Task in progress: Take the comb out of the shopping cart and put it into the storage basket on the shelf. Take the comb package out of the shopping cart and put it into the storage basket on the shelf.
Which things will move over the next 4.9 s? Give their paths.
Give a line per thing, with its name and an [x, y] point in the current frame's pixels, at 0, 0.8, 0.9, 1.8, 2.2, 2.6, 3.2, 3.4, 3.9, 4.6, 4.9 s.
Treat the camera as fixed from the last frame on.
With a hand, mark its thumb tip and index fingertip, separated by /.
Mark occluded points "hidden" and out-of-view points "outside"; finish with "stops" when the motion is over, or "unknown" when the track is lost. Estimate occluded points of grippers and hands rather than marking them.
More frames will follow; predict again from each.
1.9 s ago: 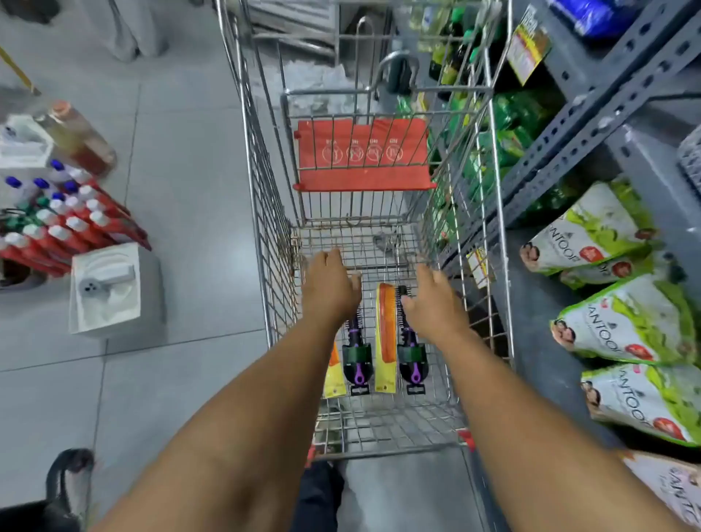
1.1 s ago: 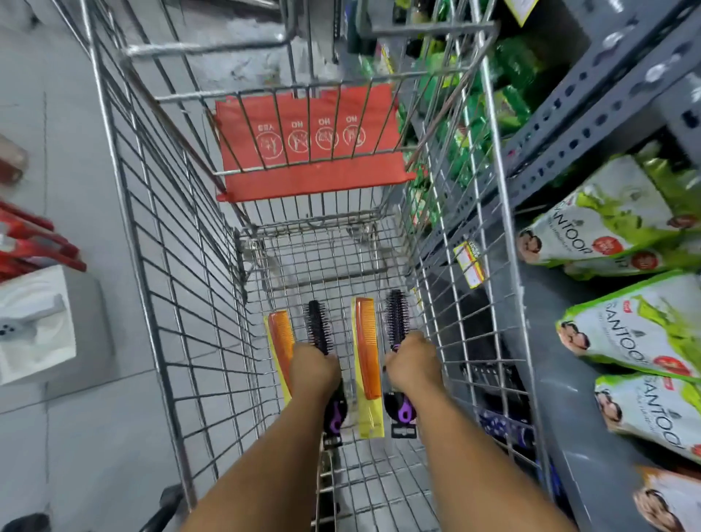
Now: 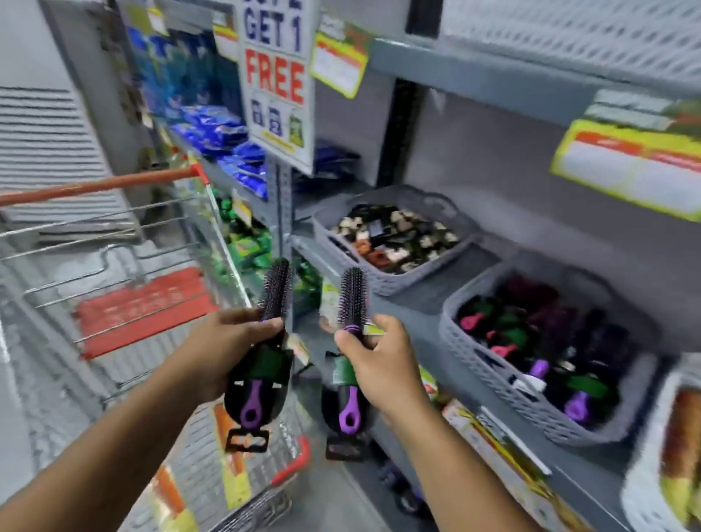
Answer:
black and purple round hairbrush: [264, 353] [501, 282] [499, 285] [507, 305] [488, 313] stops
black and purple round hairbrush: [349, 356] [559, 316] [557, 315] [540, 338] [543, 345] stops
orange comb in yellow package: [170, 499] [170, 499] [170, 499] [170, 499] [170, 499] [170, 499] [170, 499] [170, 499] [179, 507] [179, 498] [184, 480]
orange comb in yellow package: [231, 455] [231, 455] [231, 455] [231, 455] [231, 455] [231, 455] [231, 455] [231, 455] [232, 450] [243, 450] [242, 435]
left hand: [283, 328]/[285, 328] [526, 273]/[511, 268] [526, 275]/[508, 271] [501, 305]/[489, 300] [469, 246]/[464, 253] [183, 313]/[192, 325] [125, 436]/[126, 435] [139, 453]/[138, 450] [161, 478]/[146, 476] [164, 475]/[161, 483] [169, 447]/[170, 453]
right hand: [335, 331]/[362, 319] [547, 289]/[546, 304] [553, 292]/[553, 306] [542, 334]/[565, 334] [533, 289]/[557, 273] [286, 299]/[298, 276] [198, 374]/[214, 358] [203, 396]/[220, 380] [217, 441]/[234, 423] [234, 438]/[236, 433] [231, 420]/[230, 423]

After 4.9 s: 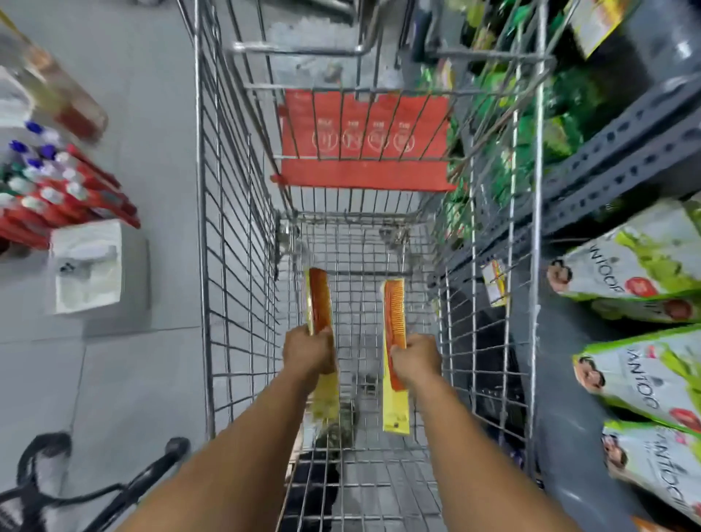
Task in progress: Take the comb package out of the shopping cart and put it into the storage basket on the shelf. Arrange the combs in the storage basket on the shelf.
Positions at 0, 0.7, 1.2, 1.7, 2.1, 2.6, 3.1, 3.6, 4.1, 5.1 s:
orange comb in yellow package: [321, 342] [478, 384] hidden hidden hidden hidden hidden hidden hidden hidden
orange comb in yellow package: [395, 354] outside hidden hidden hidden hidden hidden hidden hidden hidden
left hand: [327, 333]/[325, 337] [535, 398]/[592, 439] unknown
right hand: [398, 346]/[394, 346] outside unknown

